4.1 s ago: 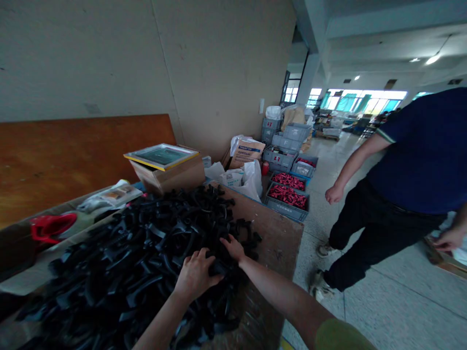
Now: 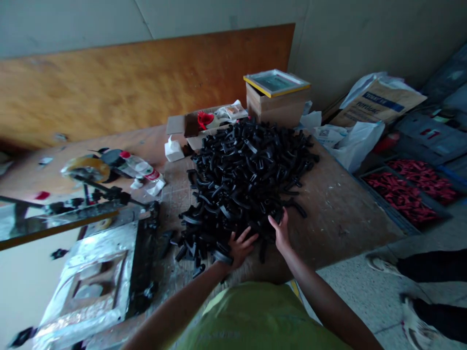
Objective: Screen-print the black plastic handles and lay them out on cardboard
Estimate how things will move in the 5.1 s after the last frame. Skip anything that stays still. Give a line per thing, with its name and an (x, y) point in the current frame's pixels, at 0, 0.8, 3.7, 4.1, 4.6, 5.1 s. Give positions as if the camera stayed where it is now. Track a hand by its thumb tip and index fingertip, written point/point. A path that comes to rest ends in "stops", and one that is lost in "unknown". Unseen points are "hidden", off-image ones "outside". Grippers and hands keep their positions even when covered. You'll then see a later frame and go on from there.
pile of black plastic handles: (244, 180) (241, 182) (246, 179) (245, 182) (243, 184) (236, 190)
right hand: (271, 217)/(284, 207) (207, 222)/(207, 196) (296, 140)/(281, 146) (286, 147)/(273, 151) (266, 151)/(257, 157) (215, 177)/(214, 166)

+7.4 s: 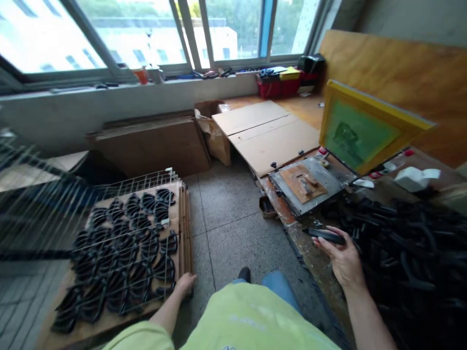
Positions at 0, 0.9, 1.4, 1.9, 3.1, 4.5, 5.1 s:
hinged yellow-edged printing screen: (361, 131) (361, 131) (361, 131) (316, 169) (305, 184) (362, 152) (369, 150)
small wooden squeegee: hidden hidden hidden (340, 138) (305, 166) hidden hidden
black plastic handle: (325, 235) (308, 175) (304, 171) hidden hidden hidden (281, 139)
black plastic handle: hidden hidden hidden hidden hidden (342, 211) (306, 177)
right hand: (321, 238)/(329, 227) (310, 175)/(311, 181) (291, 175)/(300, 167) (352, 187)/(355, 187) (304, 173)/(301, 174) (337, 210)/(345, 214) (309, 183)/(307, 178)

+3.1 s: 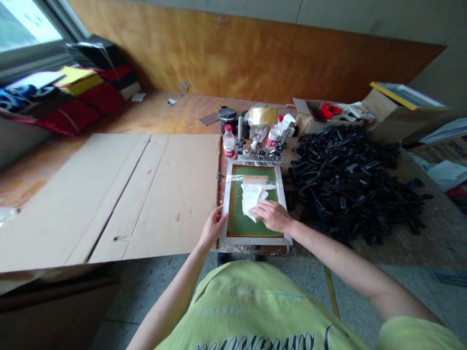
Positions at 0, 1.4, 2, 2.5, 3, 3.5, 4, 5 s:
hinged yellow-edged printing screen: (254, 202) (261, 140) (267, 138) (255, 203) (255, 203) (255, 203) (274, 142) (280, 138)
small wooden squeegee: (255, 208) hidden hidden (255, 180) (261, 206) (253, 188) hidden hidden
black plastic handle: hidden (295, 196) (255, 203) hidden hidden hidden (259, 203) (190, 215)
right hand: (257, 211)/(255, 212) (294, 200)/(298, 195) (264, 207)/(256, 203) (278, 181)/(279, 169) (265, 209)/(260, 211) (256, 197)/(252, 187) (272, 194)/(275, 196) (292, 197)/(292, 185)

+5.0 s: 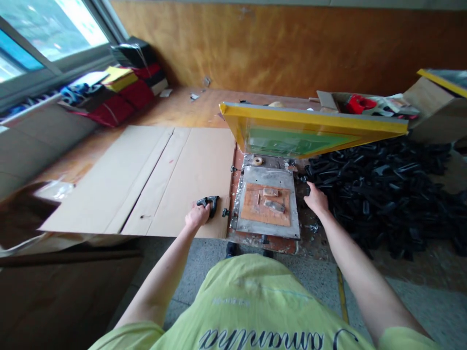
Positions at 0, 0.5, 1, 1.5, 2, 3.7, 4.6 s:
hinged yellow-edged printing screen: (299, 133) (294, 133) (267, 198) (266, 199) (267, 199) (283, 133) (297, 135)
small wooden squeegee: hidden hidden (267, 176) (273, 196) (266, 176) hidden hidden
black plastic handle: (308, 188) (265, 199) hidden hidden hidden (200, 210) (200, 210)
black plastic handle: hidden hidden hidden hidden hidden (297, 199) (270, 199)
left hand: (209, 205)/(206, 212) (224, 130)/(237, 140) (239, 204)/(235, 195) (239, 204)/(236, 198) (237, 200)/(235, 192) unknown
right hand: (307, 196)/(307, 184) (270, 202)/(262, 198) (282, 178)/(283, 164) (275, 203)/(270, 204) (270, 179)/(267, 164) (294, 202)/(292, 197) (318, 163)/(315, 161)

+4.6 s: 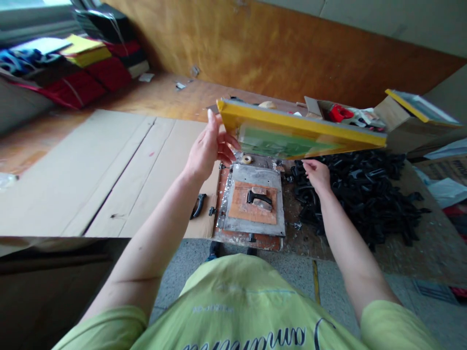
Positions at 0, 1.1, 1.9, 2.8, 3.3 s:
hinged yellow-edged printing screen: (288, 136) (255, 197) (285, 138) (279, 132) (279, 132)
black plastic handle: (259, 197) (259, 197) (259, 197) (167, 214) hidden
black plastic handle: hidden hidden hidden (308, 207) (265, 197)
left hand: (210, 114)/(230, 122) (226, 209)/(223, 201) (220, 123)/(234, 129) (178, 211)/(177, 220) (209, 146)/(217, 150)
right hand: (305, 165)/(302, 163) (261, 200)/(257, 200) (279, 179)/(282, 183) (311, 209)/(310, 203) (267, 195)/(273, 197)

